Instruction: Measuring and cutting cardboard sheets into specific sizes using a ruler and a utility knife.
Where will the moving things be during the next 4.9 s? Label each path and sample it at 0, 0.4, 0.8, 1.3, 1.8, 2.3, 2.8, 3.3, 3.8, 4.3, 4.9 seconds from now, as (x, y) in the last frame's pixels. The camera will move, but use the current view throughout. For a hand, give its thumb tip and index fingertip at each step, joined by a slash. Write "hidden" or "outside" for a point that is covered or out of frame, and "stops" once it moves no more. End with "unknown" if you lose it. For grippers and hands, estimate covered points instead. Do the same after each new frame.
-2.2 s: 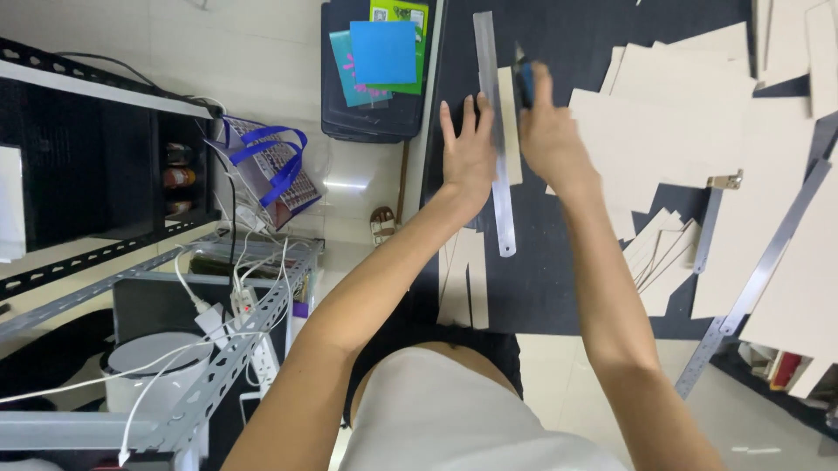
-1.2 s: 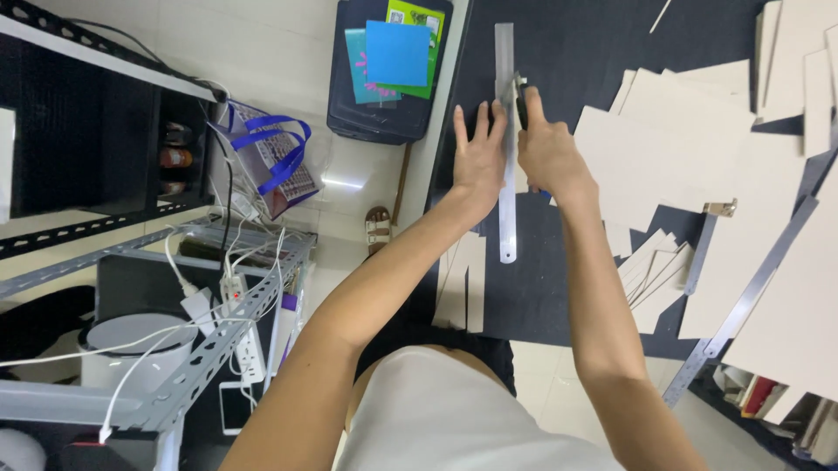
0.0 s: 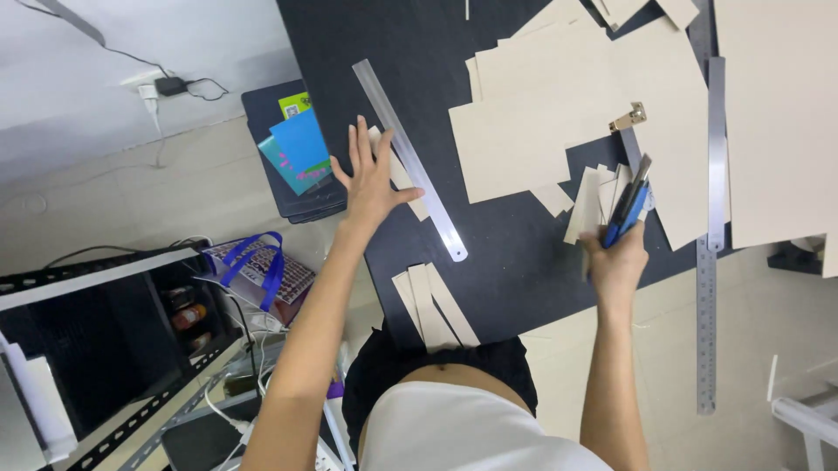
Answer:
blue and black utility knife: (628, 207) (449, 174) (433, 180) (452, 205) (599, 272) (569, 231) (564, 229) (538, 226) (567, 228) stops
plain steel ruler: (410, 161) (399, 148) (395, 139) (406, 181) (517, 249) (517, 230) (518, 236) (480, 227) (498, 237) stops
steel ruler with printed scale: (716, 154) (716, 154) (716, 154) (716, 154) (716, 154) (716, 154) (716, 154) (716, 154) (716, 154) (710, 145) (466, 257)
square cardboard sheet: (508, 147) (508, 147) (508, 147) (526, 129) (470, 110) (404, 95) (372, 146) (382, 180) (396, 196) (326, 183) (422, 183)
cardboard strip: (398, 174) (401, 189) (409, 283) (430, 304) stops
left hand: (421, 197)/(391, 132) (403, 171)/(382, 133) (409, 261)/(391, 233) (484, 161)/(485, 111) (417, 115)/(419, 97) (346, 115)/(348, 99) (349, 195)/(339, 179) (374, 225)/(355, 208) (365, 212)/(334, 185) (285, 227)/(250, 213) (348, 228)/(319, 199)
right hand: (582, 236)/(614, 227) (432, 223)/(458, 189) (415, 228)/(444, 198) (456, 243)/(465, 223) (563, 292)/(582, 285) (554, 258)/(575, 246) (529, 255)/(551, 248) (507, 250)/(524, 239) (650, 191)/(670, 183) (712, 203)/(721, 188) (503, 284)/(502, 268)

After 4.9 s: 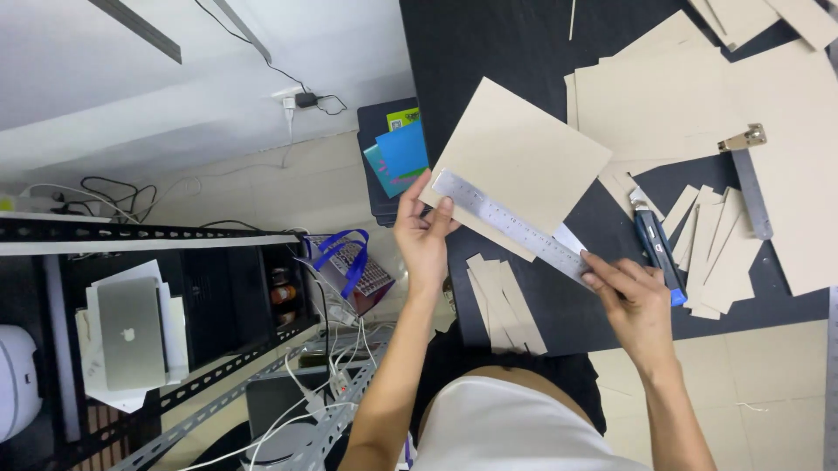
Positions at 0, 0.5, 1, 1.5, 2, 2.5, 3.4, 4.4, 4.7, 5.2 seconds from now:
steel ruler with printed scale: (547, 249) (552, 255) (556, 262) (559, 263) (559, 262) (558, 261) (562, 261) (617, 252) (610, 255) (610, 259)
square cardboard sheet: (516, 167) (526, 183) (526, 191) (525, 195) (526, 194) (524, 194) (533, 194) (525, 263) (522, 269) (520, 271)
left hand: (444, 201)/(424, 174) (448, 215)/(431, 189) (455, 218)/(438, 194) (456, 221)/(438, 197) (457, 219)/(440, 195) (457, 219)/(439, 195) (463, 224)/(436, 200) (465, 225)/(465, 200) (462, 227)/(465, 202) (459, 229)/(462, 205)
right hand: (583, 278)/(584, 261) (592, 280)/(589, 264) (594, 286)/(590, 271) (593, 287)/(591, 270) (594, 286)/(589, 270) (593, 285)/(588, 268) (599, 283)/(594, 266) (661, 268)/(654, 247) (652, 266)/(644, 245) (650, 270)/(641, 248)

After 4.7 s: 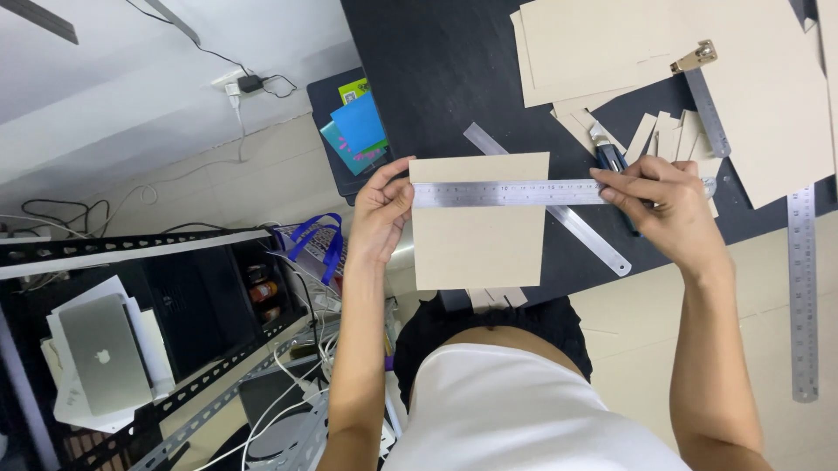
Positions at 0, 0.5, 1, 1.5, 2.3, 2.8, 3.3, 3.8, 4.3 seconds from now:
steel ruler with printed scale: (563, 192) (563, 196) (569, 169) (515, 204) stops
square cardboard sheet: (479, 221) (478, 223) (480, 169) (480, 132) (474, 133) stops
left hand: (411, 187)/(412, 161) (409, 189)/(410, 164) (407, 178)/(385, 145) (407, 187)/(387, 157) (401, 184)/(378, 154) (403, 186)/(378, 157) stops
right hand: (605, 196)/(594, 177) (603, 201)/(592, 180) (613, 183)/(613, 166) (555, 225)/(556, 210) (553, 216)/(554, 201) stops

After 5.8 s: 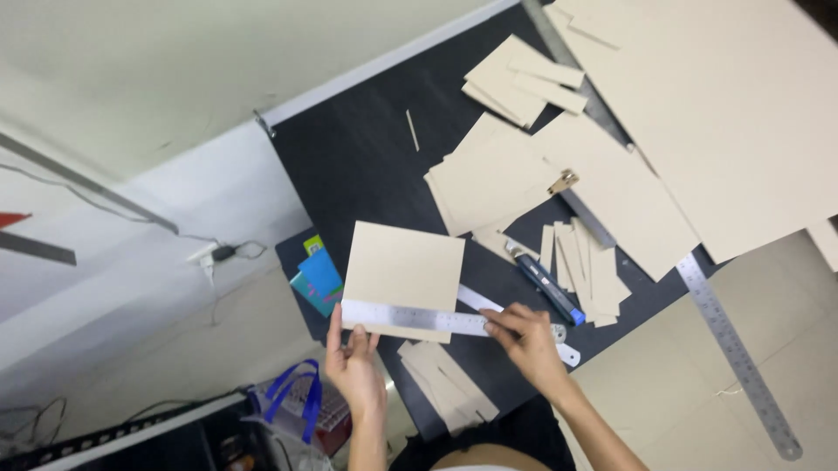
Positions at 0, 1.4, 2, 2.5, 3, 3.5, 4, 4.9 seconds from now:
steel ruler with printed scale: (453, 322) (489, 321) (492, 324) (491, 282) (472, 317) (516, 310) (506, 314) (503, 313)
square cardboard sheet: (402, 281) (418, 271) (420, 274) (450, 291) (438, 324) (440, 334) (433, 332) (429, 331)
left hand: (358, 327)/(335, 310) (361, 355)/(338, 329) (361, 359)/(336, 339) (399, 356)/(378, 315) (379, 340)/(361, 310) (380, 345)/(360, 316) (379, 347)/(354, 318) (377, 346)/(353, 318)
right hand: (487, 328)/(479, 312) (520, 327)/(518, 309) (527, 333)/(525, 316) (502, 330)/(509, 313) (494, 351)/(498, 324) (534, 318)/(536, 298) (529, 322)/(526, 301) (526, 322)/(523, 301)

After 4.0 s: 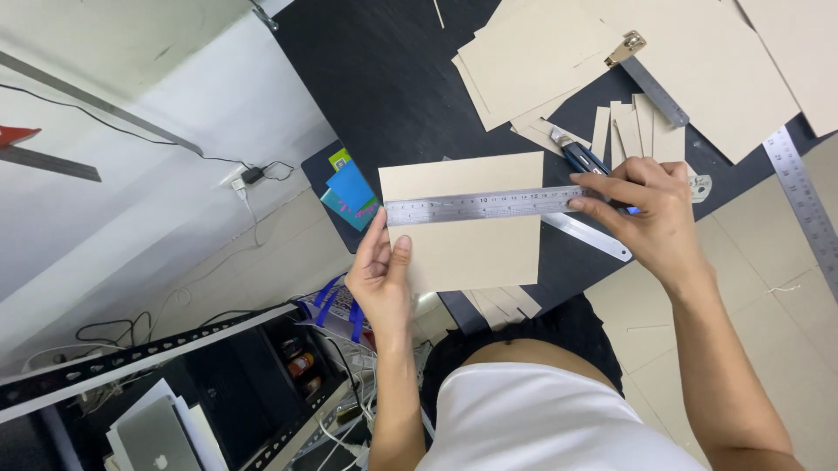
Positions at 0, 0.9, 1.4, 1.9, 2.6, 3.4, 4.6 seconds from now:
blue and black utility knife: (588, 162) (588, 162) (588, 162) (588, 162) (588, 162) (583, 167) (591, 188)
plain steel ruler: (566, 225) (566, 225) (566, 225) (566, 225) (566, 225) (566, 225) (487, 161)
steel ruler with printed scale: (547, 200) (543, 199) (545, 200) (545, 200) (550, 196) (748, 97) (748, 97)
square cardboard sheet: (465, 222) (461, 222) (462, 223) (464, 223) (467, 227) (405, 155) (407, 151)
left hand: (407, 240)/(378, 212) (406, 239)/(377, 212) (406, 239)/(378, 212) (407, 240)/(381, 212) (411, 237)/(389, 210) (370, 149)/(370, 124) (429, 206)/(380, 159)
right hand: (575, 205)/(572, 182) (571, 205)/(569, 182) (572, 206)/(570, 182) (573, 207)/(570, 184) (579, 200)/(581, 175) (573, 201)/(594, 151) (548, 199)/(556, 189)

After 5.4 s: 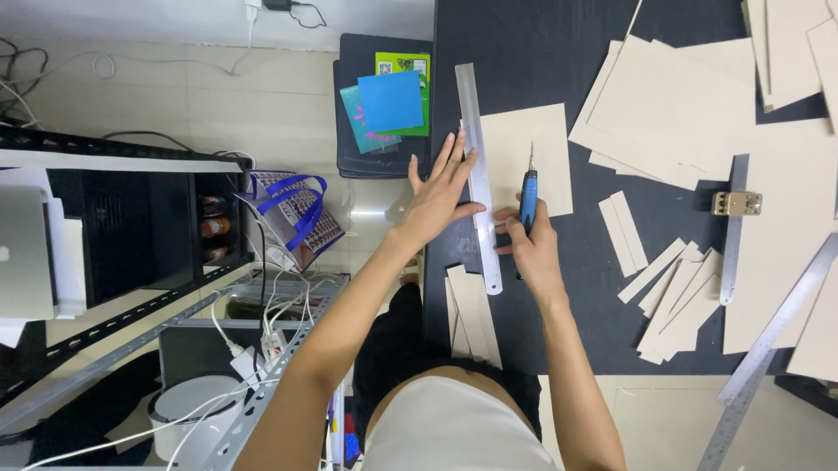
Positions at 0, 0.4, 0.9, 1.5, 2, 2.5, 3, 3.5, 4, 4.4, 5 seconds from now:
blue and black utility knife: (529, 196) (522, 218) (522, 226) (520, 235) (529, 220) (517, 232) (515, 230) (499, 212) (484, 211) (489, 212) (491, 210)
left hand: (487, 209)/(478, 153) (480, 214)/(475, 154) (481, 220)/(473, 156) (475, 226)/(473, 157) (482, 222)/(474, 155) (481, 223)/(473, 156) (480, 223)/(472, 156) (477, 218)/(472, 156) (473, 217)/(472, 156) (478, 219)/(472, 157) (476, 200)/(472, 158)
right hand: (511, 221)/(515, 198) (507, 238)/(514, 212) (504, 245)/(512, 219) (501, 252)/(509, 227) (510, 240)/(517, 216) (498, 250)/(509, 229) (491, 251)/(507, 234) (480, 232)/(507, 227) stops

